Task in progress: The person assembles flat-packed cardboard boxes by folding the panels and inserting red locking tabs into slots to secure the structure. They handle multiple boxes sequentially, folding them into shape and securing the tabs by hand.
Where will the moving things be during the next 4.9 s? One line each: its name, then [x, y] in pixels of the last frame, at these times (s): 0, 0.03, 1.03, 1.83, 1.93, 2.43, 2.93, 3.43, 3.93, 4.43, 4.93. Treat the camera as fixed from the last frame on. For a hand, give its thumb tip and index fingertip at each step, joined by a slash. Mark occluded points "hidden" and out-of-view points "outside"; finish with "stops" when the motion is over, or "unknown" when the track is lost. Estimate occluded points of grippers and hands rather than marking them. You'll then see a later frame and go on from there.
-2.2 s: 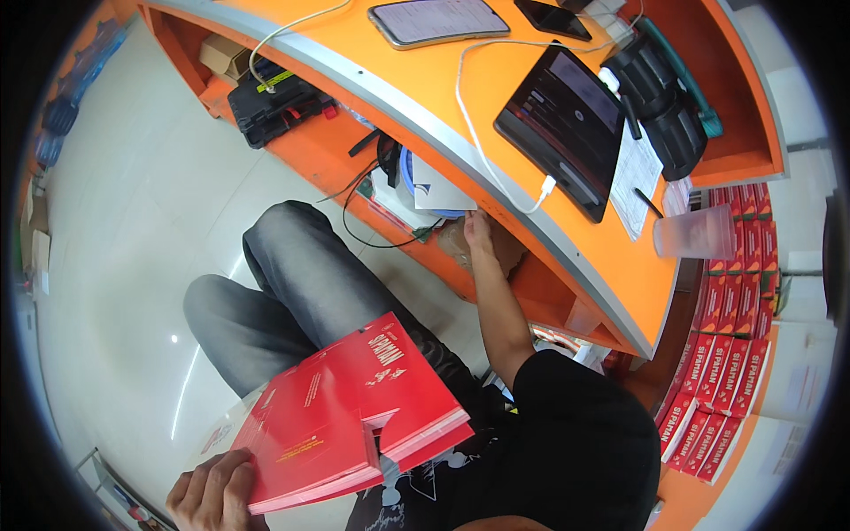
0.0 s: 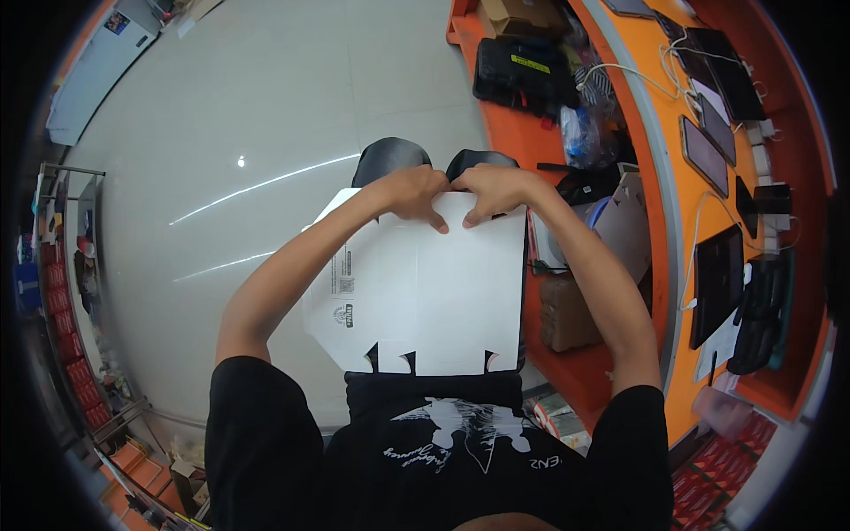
stack of flat red-and-white box blanks: [422, 283] [423, 283] [419, 297] [425, 291] [424, 291] [419, 286] [416, 294] [417, 299] [421, 293] [416, 285] [455, 228]
left hand: [439, 231]/[441, 198] [440, 231]/[443, 198] [430, 244]/[440, 223] [439, 238]/[439, 213] [440, 225]/[440, 202] [394, 229]/[412, 195] [387, 236]/[392, 216] [386, 250]/[394, 224] [424, 272]/[398, 224] [394, 228]/[389, 209] [391, 188]/[385, 169]
right hand: [474, 223]/[463, 202] [474, 224]/[463, 203] [465, 246]/[465, 233] [481, 247]/[484, 186] [503, 228]/[505, 166] [509, 234]/[503, 201] [505, 232]/[498, 217] [503, 252]/[501, 237] [467, 286]/[495, 238] [496, 308]/[520, 284] [521, 240]/[529, 211]

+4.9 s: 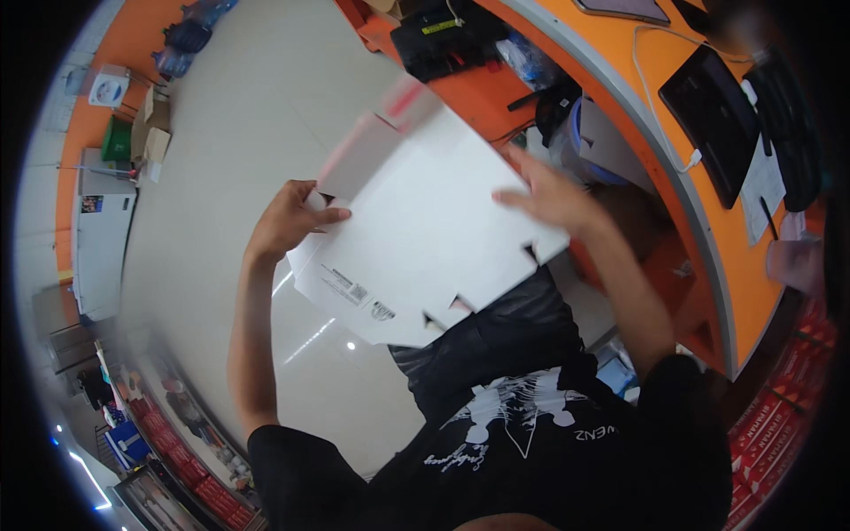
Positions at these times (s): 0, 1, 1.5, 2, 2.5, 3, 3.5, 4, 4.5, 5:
stack of flat red-and-white box blanks: [422, 219] [439, 253] [441, 259] [447, 269] [444, 271] [436, 243] [352, 154] [421, 211] [438, 216] [443, 264]
left hand: [347, 218]/[340, 204] [392, 202]/[387, 154] [391, 202]/[390, 162] [397, 215]/[400, 195] [415, 222]/[400, 187] [384, 192]/[371, 181] [254, 234]/[260, 224] [469, 310]/[456, 282] [468, 243]/[452, 218] [457, 277]/[449, 250]
right hand: [490, 195]/[487, 163] [436, 174]/[410, 150] [439, 178]/[406, 156] [438, 193]/[422, 182] [422, 246]/[419, 179] [521, 303]/[546, 261] [498, 177]/[481, 122] [421, 124]/[398, 105] [416, 132]/[387, 121] [453, 281]/[428, 258]

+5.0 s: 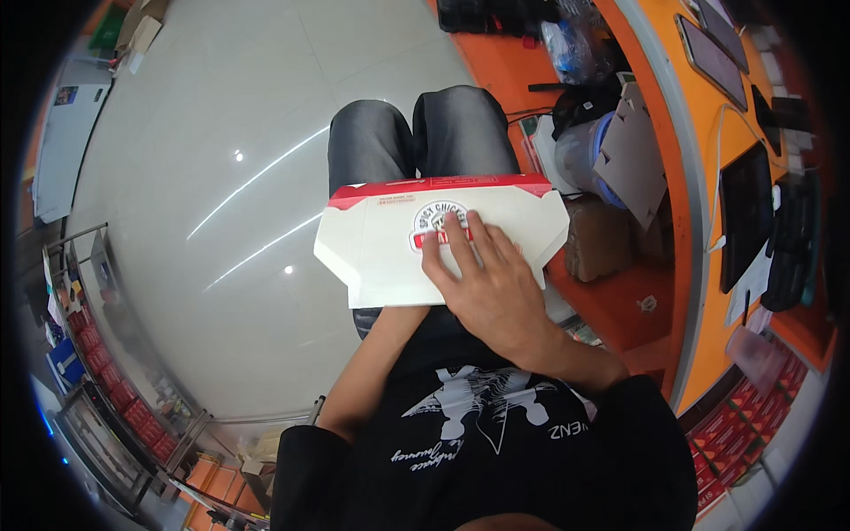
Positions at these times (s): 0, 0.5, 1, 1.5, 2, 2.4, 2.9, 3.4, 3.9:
stack of flat red-and-white box blanks: [438, 239] [438, 240] [478, 261] [467, 206] [464, 196] [445, 190] [439, 198] [495, 194] [495, 194]
red-and-white cardboard box blank: hidden hidden hidden hidden hidden hidden hidden [425, 192] [381, 194]
left hand: [443, 251]/[441, 221] [390, 261]/[374, 228] [383, 224]/[350, 159] [403, 108]/[386, 78] [402, 86]/[383, 44] [461, 320]/[481, 263] [456, 319]/[478, 283] [474, 269]/[474, 230] [429, 201]/[450, 201]
right hand: [453, 268]/[433, 237] [447, 307]/[440, 267] [452, 228]/[437, 200] [777, 282]/[781, 268] [521, 262]/[549, 222] [522, 266]/[542, 218] [570, 221]/[559, 206] [517, 266]/[518, 220] [499, 277]/[502, 256]

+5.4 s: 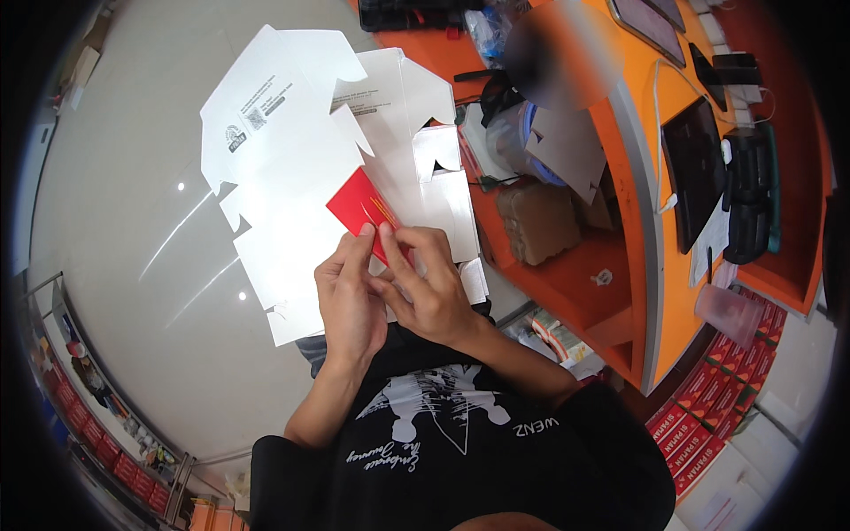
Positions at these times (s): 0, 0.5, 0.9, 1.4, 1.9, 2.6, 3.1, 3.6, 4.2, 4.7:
red-and-white cardboard box blank: [299, 186] [313, 196] [325, 208] [323, 209] [333, 221] [358, 207] [464, 109] [760, 172] [776, 190] [738, 165]
black tablet: [695, 170] [695, 170] [695, 170] [695, 170] [695, 170] [695, 170] [695, 170] [695, 170] [704, 165] [690, 105]
left hand: [364, 236]/[384, 229] [402, 261]/[403, 236] [419, 255]/[414, 219] [421, 254]/[420, 223] [412, 253]/[412, 226] [379, 281]/[366, 226] [217, 394]/[206, 301] [526, 257]/[560, 193] [683, 230]/[738, 192] [681, 159]/[716, 110]
right hand: [383, 273]/[383, 225] [420, 238]/[409, 199] [424, 198]/[421, 190] [410, 209]/[411, 202] [406, 233]/[415, 227] [398, 213]/[401, 197] [577, 185]/[579, 153] [767, 258]/[765, 241] [770, 243]/[765, 230] [745, 243]/[740, 238]

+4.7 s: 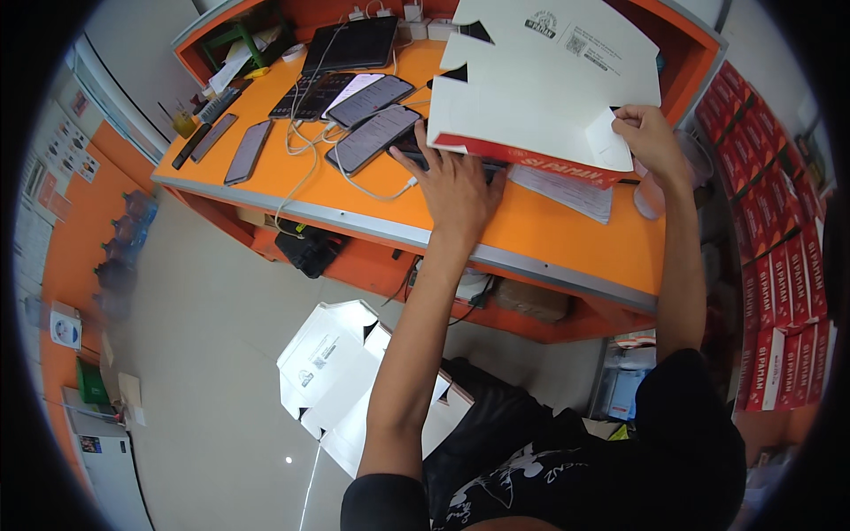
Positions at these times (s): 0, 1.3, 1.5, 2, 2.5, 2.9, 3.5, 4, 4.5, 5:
stack of flat red-and-white box blanks: [359, 385] [366, 401] [364, 398] [357, 380] stops
red-and-white cardboard box blank: [545, 93] [413, 238] stops
red-and-white cardboard box blank: hidden hidden hidden [366, 386] [317, 413] [336, 413] [341, 411] [338, 413] stops
black tablet: [452, 143] [401, 131] stops
left hand: [500, 170]/[464, 117] [355, 451]/[327, 459] [371, 451]/[344, 459] [370, 434]/[348, 421] [339, 420]/[346, 408] [354, 408]/[360, 399] [364, 405]/[376, 396] [369, 410]/[371, 398] stops
right hand: [615, 123]/[611, 125] [424, 384]/[412, 344] [420, 369]/[405, 332] [414, 367]/[385, 335] [407, 445]/[359, 401] [407, 419]/[384, 407] [415, 418]/[382, 410] [408, 418]/[386, 405] [401, 417]/[381, 402] [393, 413]/[371, 395]

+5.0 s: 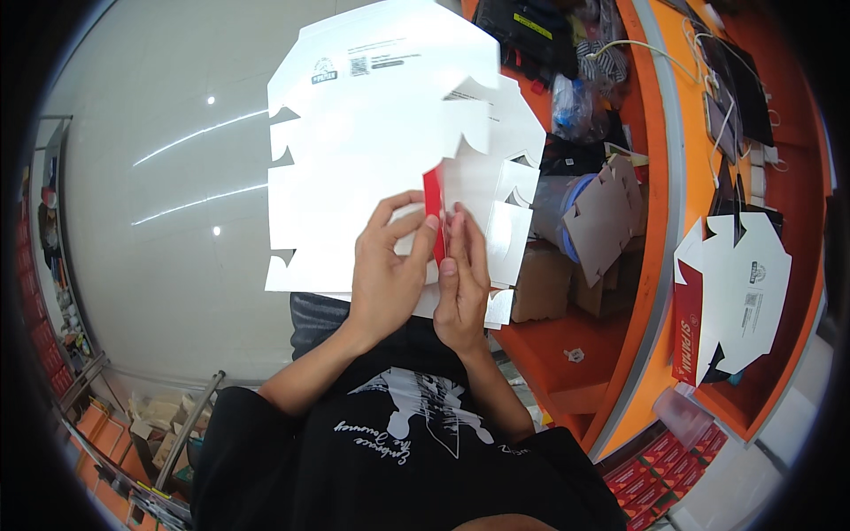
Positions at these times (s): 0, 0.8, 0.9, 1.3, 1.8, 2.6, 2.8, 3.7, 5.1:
red-and-white cardboard box blank: [372, 153] [411, 179] [403, 192] [408, 183] [379, 214] [727, 283] [716, 291] [732, 293] [732, 293]
red-and-white cardboard box blank: hidden hidden hidden hidden hidden hidden hidden [438, 182] [403, 159]
left hand: [432, 220]/[441, 209] [466, 257]/[474, 231] [467, 256]/[475, 228] [467, 256]/[474, 228] [459, 261]/[468, 232] [481, 287]/[489, 267] [481, 288]/[487, 268] [443, 247]/[447, 228] [458, 212]/[470, 233]
right hand: [447, 255]/[457, 213] [498, 207]/[501, 197] [485, 221]/[490, 209] [490, 206]/[490, 203] [461, 231]/[469, 229] [717, 341]/[721, 349] [696, 349]/[714, 351] [516, 254]/[542, 231] [456, 271]/[464, 250]

